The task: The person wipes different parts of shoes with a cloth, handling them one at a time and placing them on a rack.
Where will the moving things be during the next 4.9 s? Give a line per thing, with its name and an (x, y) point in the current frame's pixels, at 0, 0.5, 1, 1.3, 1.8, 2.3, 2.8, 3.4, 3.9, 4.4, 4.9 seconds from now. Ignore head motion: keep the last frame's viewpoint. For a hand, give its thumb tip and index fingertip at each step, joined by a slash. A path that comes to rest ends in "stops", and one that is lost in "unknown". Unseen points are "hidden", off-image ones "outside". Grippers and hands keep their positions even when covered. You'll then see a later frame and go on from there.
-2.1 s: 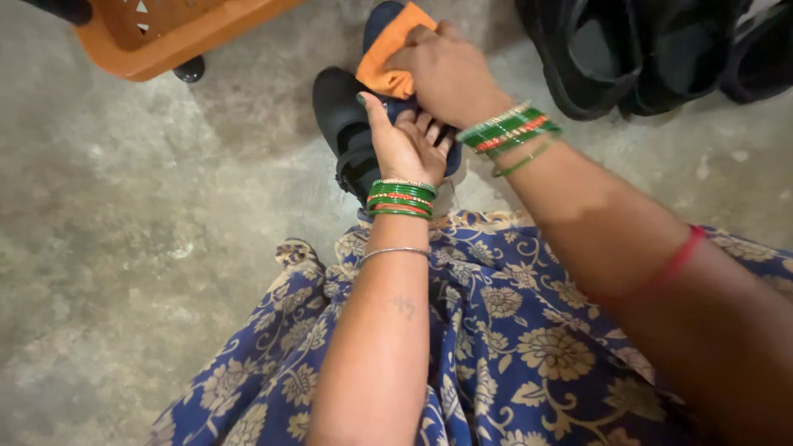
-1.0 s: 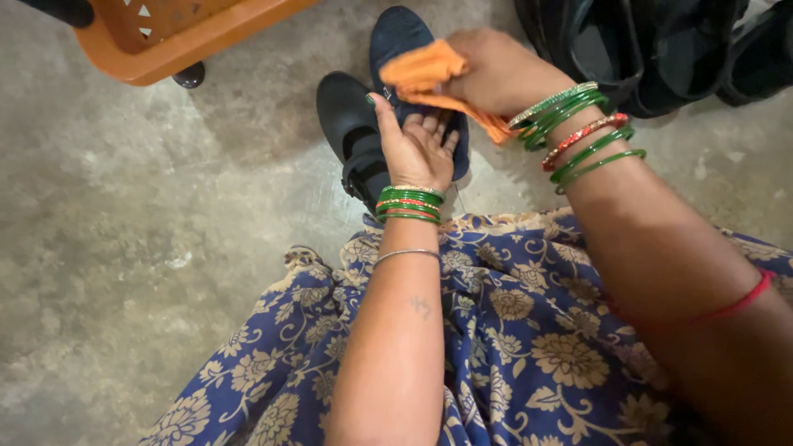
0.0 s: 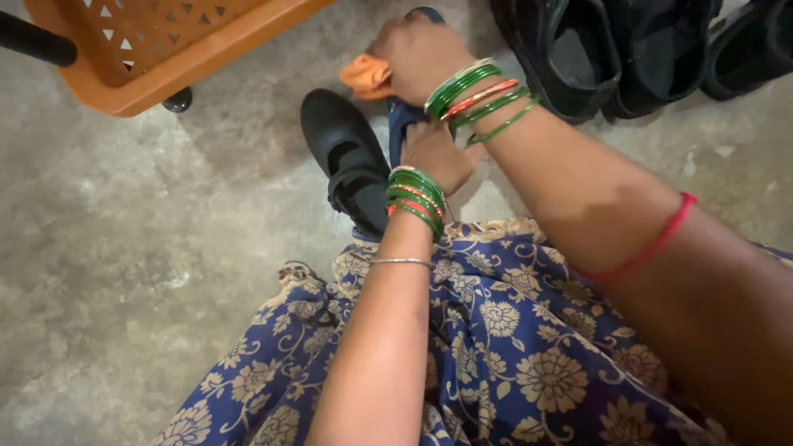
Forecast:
navy blue Fila sneaker: (419, 105) (420, 102) (425, 97) (422, 101) (427, 100) (399, 107) (401, 100) (407, 91) (402, 93) (403, 100) (402, 107)
orange cloth: (368, 77) (369, 108) (379, 115) (368, 63) (405, 106) (424, 86) (449, 102) (467, 135) (468, 163) (457, 189) (429, 92)
left hand: (482, 147)/(446, 122) (481, 143)/(466, 115) (480, 159)/(467, 129) (474, 157)/(463, 133) (464, 150)/(461, 133) (435, 118)/(434, 117) (390, 93)/(422, 101) (377, 80)/(422, 83) (472, 103)/(466, 119) (461, 99)/(447, 127) (483, 165)/(474, 140)
right hand: (379, 79)/(379, 56) (386, 115)/(379, 100) (393, 105)/(391, 97) (397, 64)/(372, 53) (436, 109)/(405, 102) (442, 102)/(417, 83) (445, 111)/(439, 90) (467, 150)/(464, 124) (461, 172)/(473, 131) (444, 191)/(450, 162) (451, 121)/(438, 94)

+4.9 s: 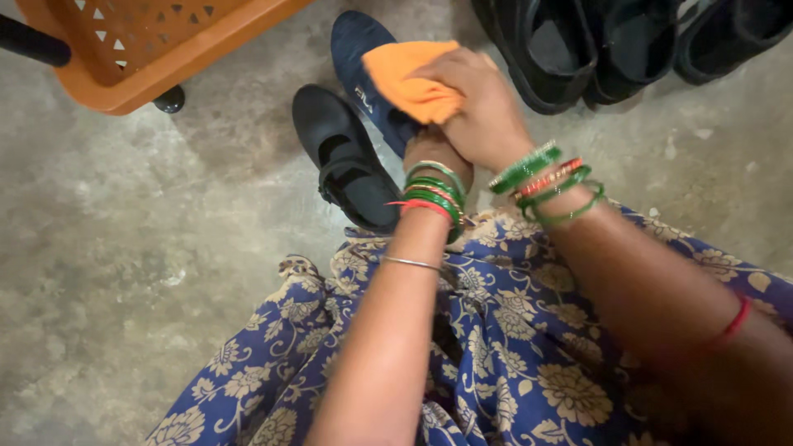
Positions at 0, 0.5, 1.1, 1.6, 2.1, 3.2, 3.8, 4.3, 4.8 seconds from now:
navy blue Fila sneaker: (387, 97) (410, 69) (390, 81) (384, 59) (379, 86) (386, 94) (377, 84) (355, 88) (365, 70)
orange cloth: (413, 79) (417, 142) (378, 88) (376, 72) (380, 91) (374, 58) outside (410, 143) (408, 56)
left hand: (470, 154)/(461, 129) (486, 141)/(481, 133) (458, 148)/(452, 152) (407, 125)/(409, 111) (352, 128)/(387, 99) (311, 114)/(395, 82) (287, 111)/(385, 78) (269, 115)/(366, 92) (276, 99)/(376, 70)
right hand: (436, 109)/(421, 81) (417, 162)/(410, 151) (408, 110)/(378, 87) (406, 94)/(384, 64) (410, 113)/(389, 79) (410, 69)/(375, 32) (431, 24)/outside (434, 145)/(406, 120) (415, 85)/(400, 24)

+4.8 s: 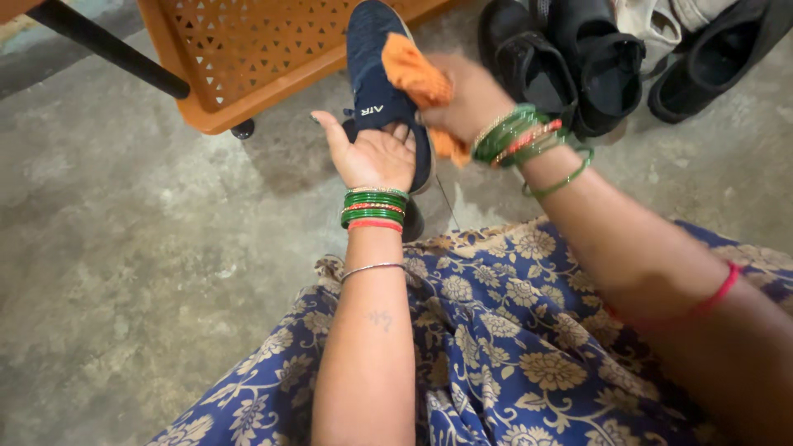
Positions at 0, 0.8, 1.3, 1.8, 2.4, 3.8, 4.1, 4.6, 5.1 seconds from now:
navy blue Fila sneaker: (385, 94) (393, 99) (389, 104) (392, 99) (439, 95) (404, 122) (386, 120) (391, 115) (372, 113)
orange cloth: (420, 82) (377, 80) (388, 66) (459, 37) (490, 17) (422, 76) (442, 166) (451, 67) (487, 111)
left hand: (313, 115)/(395, 96) (336, 114)/(388, 86) (323, 114)/(401, 90) (312, 115)/(394, 92) (433, 122)/(429, 141) (366, 132)/(381, 129) (355, 134)/(374, 128) (368, 139)/(389, 128) (345, 126)/(366, 109)
right hand: (425, 105)/(414, 58) (414, 81)/(381, 66) (431, 81)/(387, 57) (445, 57)/(441, 21) (449, 51)/(476, 16) (464, 95)/(425, 70) (474, 158)/(441, 146) (454, 91)/(441, 56) (501, 131)/(486, 123)

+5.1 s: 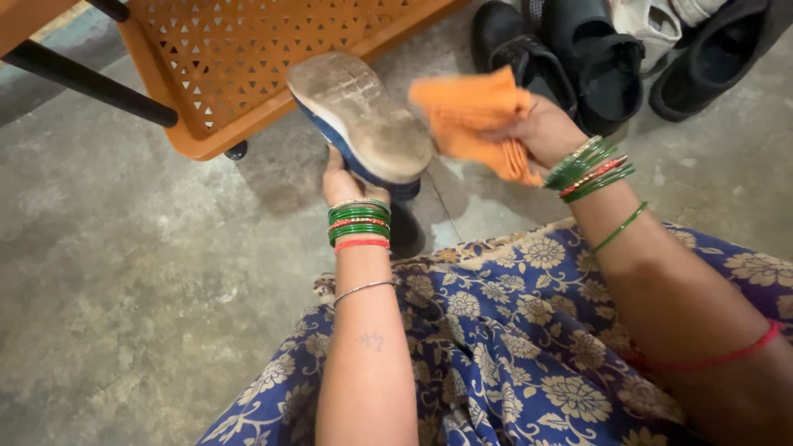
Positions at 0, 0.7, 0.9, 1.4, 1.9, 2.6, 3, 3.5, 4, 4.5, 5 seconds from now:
navy blue Fila sneaker: (361, 124) (377, 97) (387, 100) (375, 94) (402, 120) (382, 98) (409, 110) (400, 120) (407, 126) (395, 118) (410, 106)
orange cloth: (475, 116) (464, 101) (452, 93) (446, 134) (476, 118) (431, 143) (425, 50) (407, 126) (431, 61) (436, 148) (441, 44)
left hand: (333, 139)/(354, 120) (420, 131)/(395, 107) (410, 127)/(398, 109) (386, 104)/(379, 105) (404, 127)/(398, 118) (334, 126)/(404, 115) (354, 127)/(412, 129) (345, 131)/(405, 112) (336, 134)/(404, 138) (322, 138)/(397, 129) (447, 151)/(429, 159)
right hand: (490, 136)/(474, 129) (462, 118)/(459, 84) (468, 109)/(459, 75) (471, 168)/(448, 144) (487, 133)/(493, 111) (459, 151)/(426, 130) (463, 76)/(424, 40) (441, 140)/(401, 116) (480, 87)/(437, 53) (472, 149)/(427, 139) (475, 74)/(445, 40)

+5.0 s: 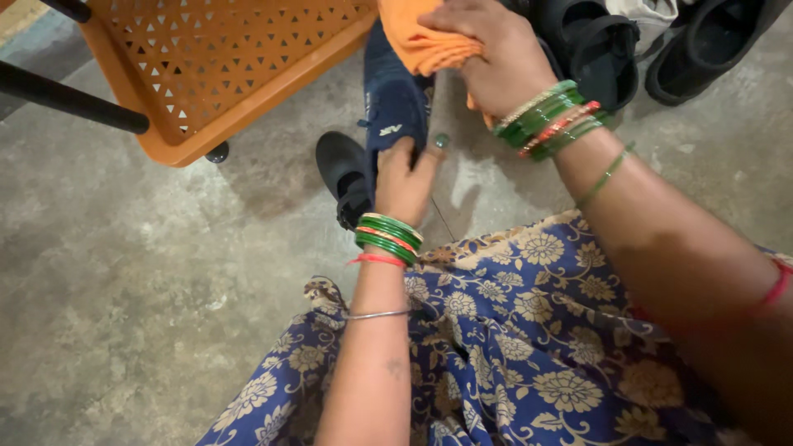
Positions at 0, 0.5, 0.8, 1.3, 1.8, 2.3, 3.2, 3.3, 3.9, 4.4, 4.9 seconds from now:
navy blue Fila sneaker: (398, 99) (411, 111) (410, 111) (422, 118) (418, 118) (421, 120) (388, 137) (375, 137) (371, 147) (384, 94) (395, 154)
orange cloth: (426, 32) (405, 106) (398, 117) (398, 109) (390, 67) (396, 103) (413, 131) (411, 140) (425, 137) (413, 60) (415, 127)
left hand: (438, 146)/(420, 154) (465, 186)/(436, 148) (466, 186)/(431, 140) (467, 198)/(448, 171) (463, 195)/(441, 159) (467, 194)/(444, 168) (363, 130)/(395, 109) (324, 130)/(369, 109) (310, 132)/(345, 124) (294, 86)/(395, 55) (265, 137)/(362, 97)
right hand: (464, 63)/(431, 28) (442, 120)/(406, 101) (441, 125)/(404, 114) (411, 127)/(391, 115) (423, 84)/(395, 70) (409, 119)/(389, 107) (444, 143)/(410, 123) (450, 153)/(403, 135) (448, 170)/(419, 124) (449, 90)/(413, 30) (449, 152)/(412, 112)

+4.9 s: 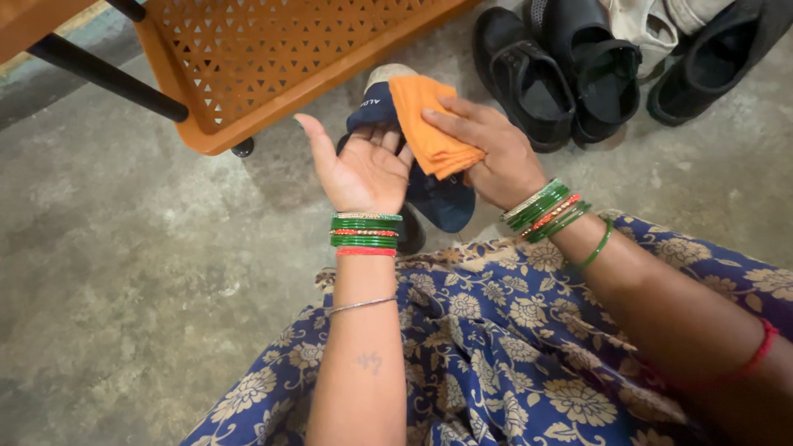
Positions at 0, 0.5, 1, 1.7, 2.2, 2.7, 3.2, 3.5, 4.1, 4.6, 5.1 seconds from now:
navy blue Fila sneaker: (413, 149) (409, 154) (399, 151) (396, 148) (398, 139) (414, 144) (412, 126) (429, 145) (445, 114) (460, 109) (491, 49)
orange cloth: (432, 125) (429, 98) (447, 167) (441, 149) (446, 87) (421, 95) (415, 184) (476, 104) (479, 80) (505, 47) outside
left hand: (295, 122)/(385, 94) (275, 132)/(367, 103) (274, 141)/(361, 110) (271, 144)/(356, 113) (291, 135)/(375, 107) (329, 128)/(410, 106) (326, 119)/(413, 106) (397, 120)/(413, 113) (493, 174)/(495, 171) (457, 133)/(393, 116) (464, 90)/(392, 52)
right hand: (463, 151)/(431, 111) (465, 121)/(430, 93) (471, 169)/(439, 160) (467, 156)/(437, 143) (479, 111)/(448, 88) (469, 119)/(420, 90) (464, 182)/(414, 168) (508, 109)/(475, 94) (478, 136)/(486, 85) (515, 95)/(503, 51) (575, 6)/outside

